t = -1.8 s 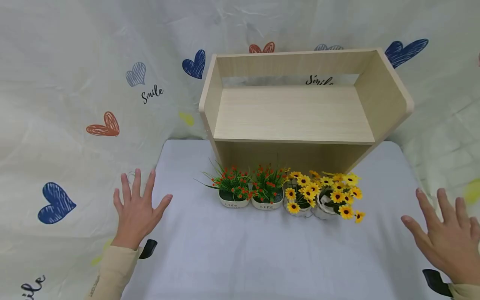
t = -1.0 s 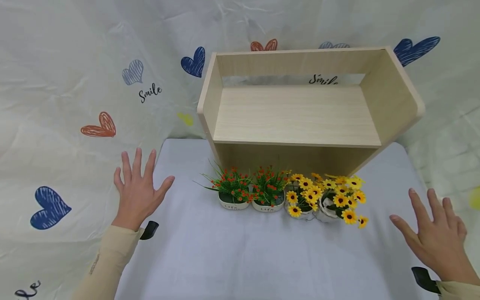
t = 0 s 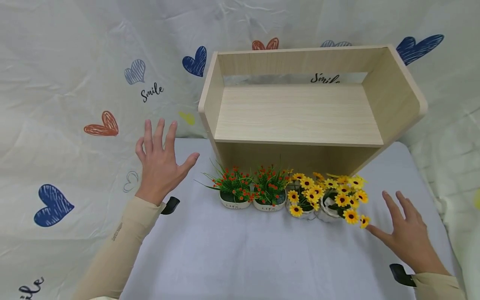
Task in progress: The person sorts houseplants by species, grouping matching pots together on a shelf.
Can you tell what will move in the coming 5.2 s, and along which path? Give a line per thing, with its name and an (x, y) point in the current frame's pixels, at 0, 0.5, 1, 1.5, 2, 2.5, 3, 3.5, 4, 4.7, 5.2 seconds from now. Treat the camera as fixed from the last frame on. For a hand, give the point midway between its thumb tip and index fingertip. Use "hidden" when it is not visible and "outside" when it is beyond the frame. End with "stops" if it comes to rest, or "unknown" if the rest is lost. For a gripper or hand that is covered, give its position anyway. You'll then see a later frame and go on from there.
yellow sunflowers in white ribbed pot: (338, 201) (338, 201) (338, 201) (338, 201) (338, 201) (339, 200) (339, 201) (339, 200) (340, 201) (343, 206) (363, 207)
left hand: (190, 137) (203, 131) (210, 124) (216, 125) stops
right hand: (384, 211) (371, 212) (359, 212) (355, 212) (347, 210) (344, 209) (342, 209) (342, 209) (344, 208) (352, 216) (369, 214)

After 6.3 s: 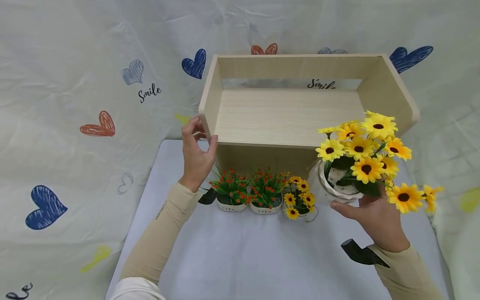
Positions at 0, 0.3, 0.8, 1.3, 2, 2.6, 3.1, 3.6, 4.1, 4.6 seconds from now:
yellow sunflowers in white ribbed pot: (355, 165) (333, 147) (298, 106) (271, 91) (245, 88) stops
right hand: (350, 182) (331, 180) (299, 124) (278, 104) (256, 96) (251, 98) (250, 99) (258, 100) (281, 121) (319, 162)

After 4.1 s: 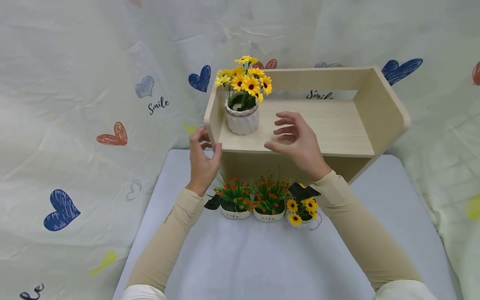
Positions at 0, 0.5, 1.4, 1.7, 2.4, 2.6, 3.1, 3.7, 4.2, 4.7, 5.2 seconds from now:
yellow sunflowers in white ribbed pot with twine: (303, 208) (303, 208) (303, 208) (303, 208) (303, 208) (303, 208) (303, 205) (304, 205) (302, 206) (306, 206) (314, 206)
right hand: (278, 128) (315, 167) (349, 212) (335, 215) (317, 212) (314, 211) (312, 209) (311, 213) (312, 213) (316, 215) (324, 214)

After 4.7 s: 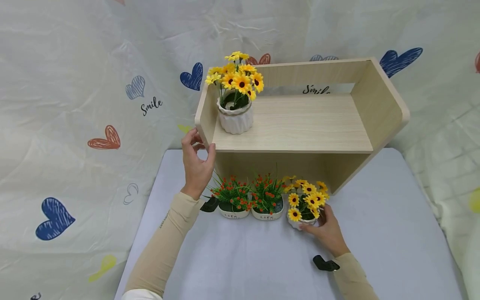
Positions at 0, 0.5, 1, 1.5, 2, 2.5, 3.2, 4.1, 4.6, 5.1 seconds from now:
yellow sunflowers in white ribbed pot with twine: (305, 204) (313, 204) (323, 198) (332, 191) (349, 172) (351, 142) (337, 120) (331, 107) (328, 99) (328, 96)
right hand: (315, 213) (324, 212) (331, 205) (340, 203) (356, 185) (357, 151) (343, 128) (339, 115) (336, 107) (337, 104)

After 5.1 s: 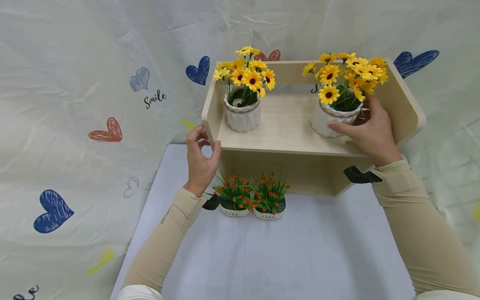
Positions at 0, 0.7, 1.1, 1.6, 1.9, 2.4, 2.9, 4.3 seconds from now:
right hand: (349, 106) (352, 107) (355, 110) (362, 125) (364, 143) (358, 170) (320, 199) (286, 208)

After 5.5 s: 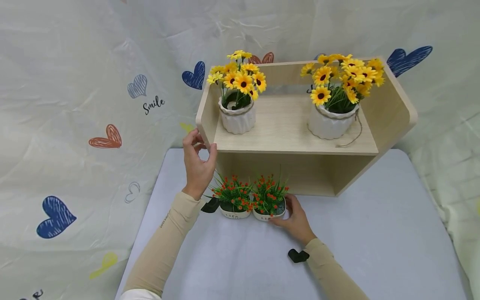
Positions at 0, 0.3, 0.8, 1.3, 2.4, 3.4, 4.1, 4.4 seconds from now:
orange-flowered grass plant in oval pot: (269, 201) (270, 201) (275, 204) (285, 198) (303, 179) (309, 173) stops
right hand: (282, 208) (283, 209) (288, 211) (298, 205) (317, 190) (324, 180) (326, 178) (328, 185)

